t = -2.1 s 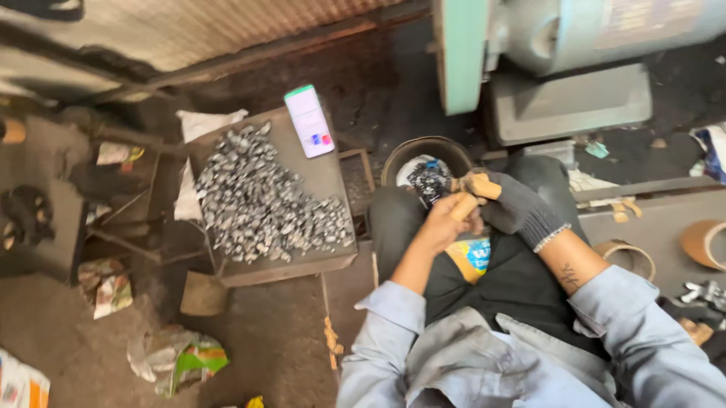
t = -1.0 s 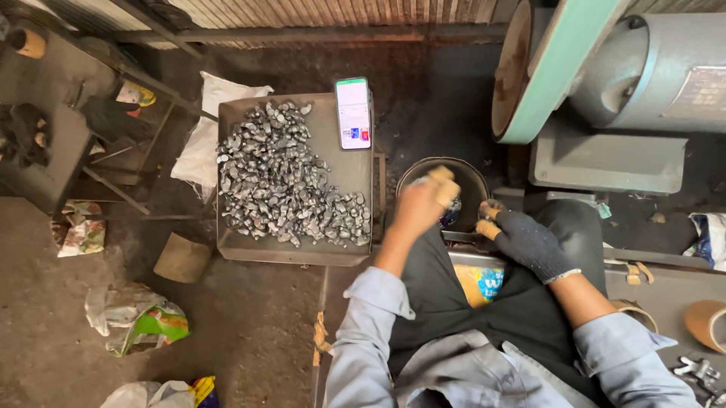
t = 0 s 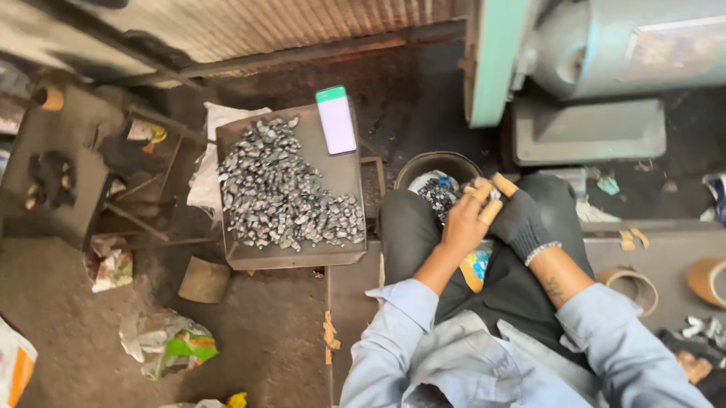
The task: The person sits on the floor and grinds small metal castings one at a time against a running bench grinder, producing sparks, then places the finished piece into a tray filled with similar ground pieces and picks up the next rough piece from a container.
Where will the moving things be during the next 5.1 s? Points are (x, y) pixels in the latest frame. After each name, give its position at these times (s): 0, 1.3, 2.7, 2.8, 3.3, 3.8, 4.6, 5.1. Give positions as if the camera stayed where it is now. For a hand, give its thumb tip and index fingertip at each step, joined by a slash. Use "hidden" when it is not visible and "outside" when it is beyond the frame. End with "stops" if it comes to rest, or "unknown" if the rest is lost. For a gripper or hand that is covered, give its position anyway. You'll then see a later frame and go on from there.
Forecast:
small metal casting: (495, 195) (485, 138) (446, 159) hidden hidden hidden hidden hidden
small metal casting: hidden hidden hidden hidden hidden (477, 199) (492, 174) (476, 149)
left hand: (497, 204)/(486, 182) (499, 152)/(497, 151) (401, 154)/(398, 140) (329, 170)/(326, 163) (321, 169)/(323, 158) (461, 198)/(473, 189) (479, 195)/(491, 198) (475, 148)/(484, 146)
right hand: (495, 172)/(479, 179) (484, 141)/(480, 149) (459, 176)/(466, 171) (449, 198)/(455, 179) (449, 224)/(455, 205) (472, 207)/(468, 187) (493, 175)/(469, 181) (465, 158)/(466, 160)

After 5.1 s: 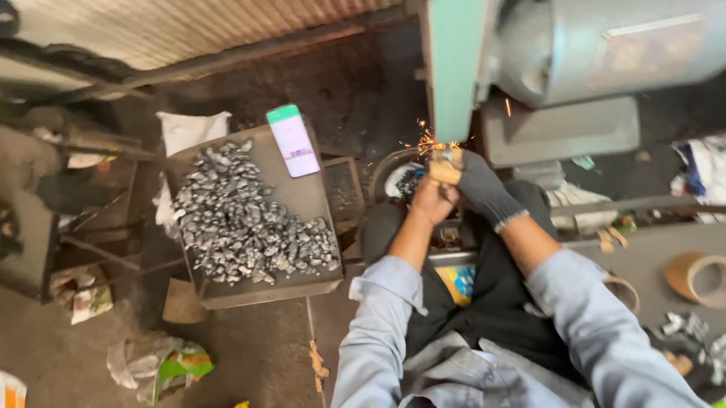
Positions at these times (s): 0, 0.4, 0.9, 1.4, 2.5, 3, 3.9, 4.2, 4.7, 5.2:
small metal casting: (446, 154) (458, 183) (445, 159) (445, 191) (433, 160) (408, 151) hidden hidden hidden hidden
small metal casting: hidden hidden hidden hidden hidden hidden hidden hidden (271, 251) (452, 216)
left hand: (445, 152)/(454, 149) (456, 198)/(457, 199) (443, 165)/(439, 148) (460, 191)/(450, 182) (430, 169)/(431, 157) (400, 158)/(395, 145) (298, 182)/(281, 170) (285, 186)/(274, 172) (281, 243)/(260, 237) (451, 231)/(456, 221)
right hand: (435, 167)/(436, 166) (451, 213)/(453, 183) (442, 170)/(433, 167) (447, 181)/(443, 175) (442, 166)/(434, 165) (421, 181)/(406, 156) (417, 260)/(415, 245) (418, 271)/(414, 248) (416, 274)/(412, 253) (456, 222)/(444, 218)

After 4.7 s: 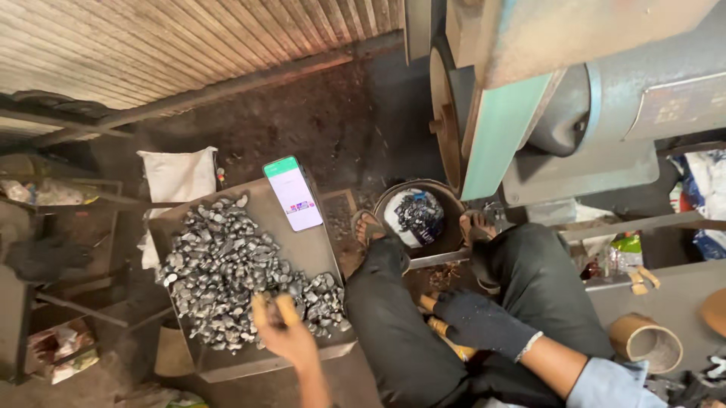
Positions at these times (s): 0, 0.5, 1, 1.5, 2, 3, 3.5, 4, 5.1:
small metal casting: (273, 311) (465, 260) (457, 197) (453, 242) (436, 196) (451, 199) (447, 197) (435, 216) hidden
left hand: (284, 300)/(260, 296) (464, 274)/(468, 262) (455, 193)/(464, 196) (455, 251)/(452, 248) (427, 190)/(425, 175) (461, 211)/(455, 205) (443, 199)/(439, 186) (396, 221)/(382, 198) (466, 216)/(478, 214)
right hand: (433, 325)/(425, 301) (472, 270)/(457, 263) (443, 217)/(438, 204) (478, 274)/(480, 247) (437, 216)/(434, 210) (458, 211)/(457, 208) (456, 212)/(443, 209) (450, 237)/(446, 213) (464, 229)/(451, 217)

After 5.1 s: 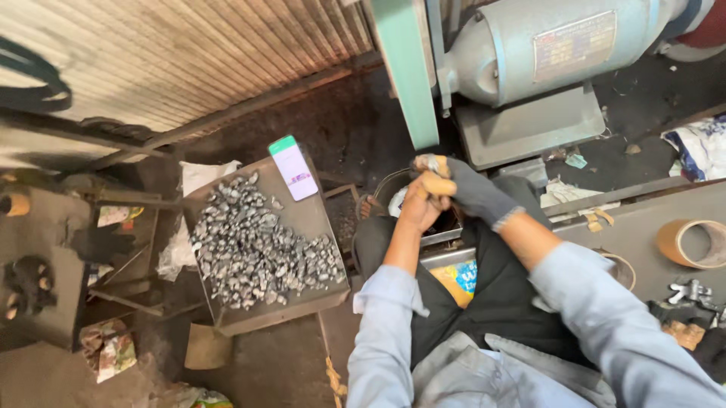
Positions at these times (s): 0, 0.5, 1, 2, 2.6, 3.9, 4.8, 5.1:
small metal casting: (432, 164) (432, 187) (433, 183) (429, 162) (425, 171) hidden hidden hidden
small metal casting: hidden hidden hidden hidden hidden hidden (430, 159) (437, 183)
left hand: (433, 178)/(443, 176) (428, 195)/(434, 194) (436, 187)/(425, 169) (443, 177)/(445, 181) (422, 179)/(423, 169) (313, 206)/(291, 188) (428, 162)/(435, 157) (434, 195)/(439, 196)
right hand: (426, 183)/(418, 177) (426, 199)/(423, 195) (437, 175)/(425, 177) (427, 164)/(429, 176) (429, 173)/(420, 178) (412, 241)/(412, 218) (417, 165)/(417, 167) (434, 208)/(430, 175)

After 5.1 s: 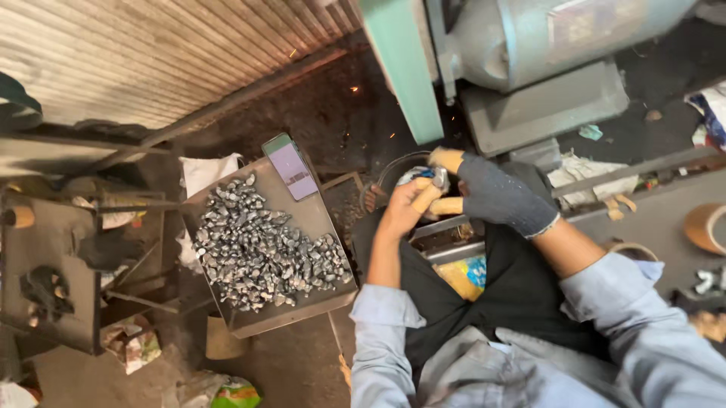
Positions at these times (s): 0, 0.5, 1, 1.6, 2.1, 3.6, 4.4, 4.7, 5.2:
small metal casting: (439, 178) (429, 160) (425, 188) (431, 152) (426, 157) hidden hidden hidden hidden
small metal casting: hidden hidden hidden hidden hidden hidden (432, 149) (431, 152) (420, 193)
left hand: (437, 189)/(442, 189) (427, 164)/(419, 150) (440, 192)/(433, 184) (441, 167)/(436, 161) (423, 164)/(422, 152) (297, 200)/(292, 191) (434, 160)/(442, 158) (430, 156)/(434, 153) (435, 193)/(429, 181)
right hand: (437, 209)/(431, 174) (435, 165)/(423, 163) (430, 185)/(426, 181) (429, 158)/(437, 148) (430, 161)/(425, 170) (423, 234)/(422, 212) (428, 171)/(423, 166) (419, 155)/(415, 161) (439, 185)/(437, 179)

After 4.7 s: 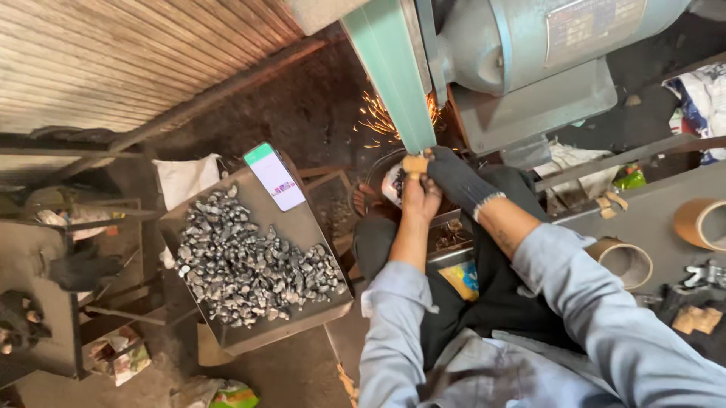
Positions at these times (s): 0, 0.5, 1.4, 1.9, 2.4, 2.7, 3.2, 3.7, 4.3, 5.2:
small metal casting: (421, 154) (413, 199) (432, 180) (425, 153) (419, 158) (408, 153) hidden hidden hidden hidden
small metal casting: hidden hidden hidden hidden hidden hidden hidden (448, 205) (447, 178) (419, 197)
left hand: (420, 158)/(423, 154) (428, 198)/(421, 185) (449, 183)/(450, 174) (437, 165)/(430, 165) (416, 166)/(415, 153) (401, 142)/(393, 130) (270, 216)/(252, 205) (451, 201)/(454, 191) (447, 188)/(458, 196) (440, 201)/(425, 182)
right hand: (409, 159)/(406, 164) (433, 192)/(429, 184) (432, 183)/(429, 182) (420, 164)/(426, 159) (426, 164)/(417, 164) (399, 174)/(396, 162) (406, 232)/(401, 203) (439, 190)/(434, 196) (457, 198)/(431, 192) (440, 186)/(439, 178)

